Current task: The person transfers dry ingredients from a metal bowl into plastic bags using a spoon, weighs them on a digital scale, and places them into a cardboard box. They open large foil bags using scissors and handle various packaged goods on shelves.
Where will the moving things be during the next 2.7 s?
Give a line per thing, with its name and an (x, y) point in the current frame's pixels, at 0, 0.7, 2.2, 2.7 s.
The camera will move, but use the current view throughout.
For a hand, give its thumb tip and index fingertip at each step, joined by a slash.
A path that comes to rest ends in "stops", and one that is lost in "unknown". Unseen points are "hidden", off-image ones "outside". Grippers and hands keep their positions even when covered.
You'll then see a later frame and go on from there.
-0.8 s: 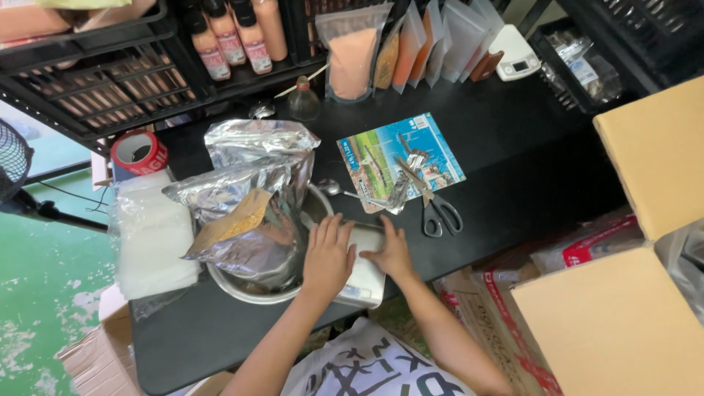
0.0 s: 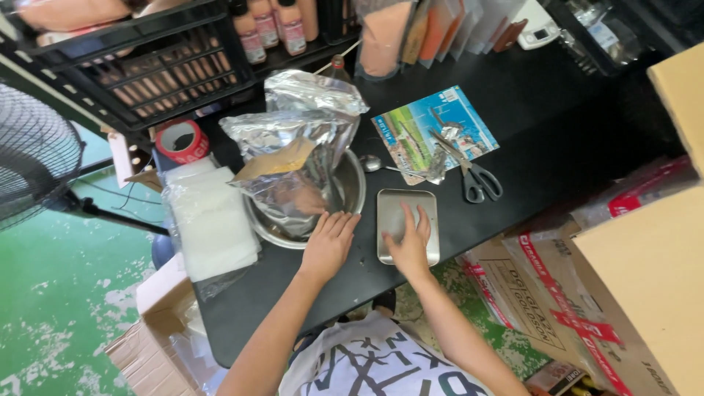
metal spoon: (392, 168) (394, 160) (327, 187) (317, 207)
left hand: (352, 235)/(357, 216) (351, 230)/(342, 233) (249, 162)/(253, 167) (240, 255)/(229, 229)
right hand: (385, 234)/(403, 202) (406, 165)/(407, 163) (365, 196)/(350, 193) (313, 180)/(324, 186)

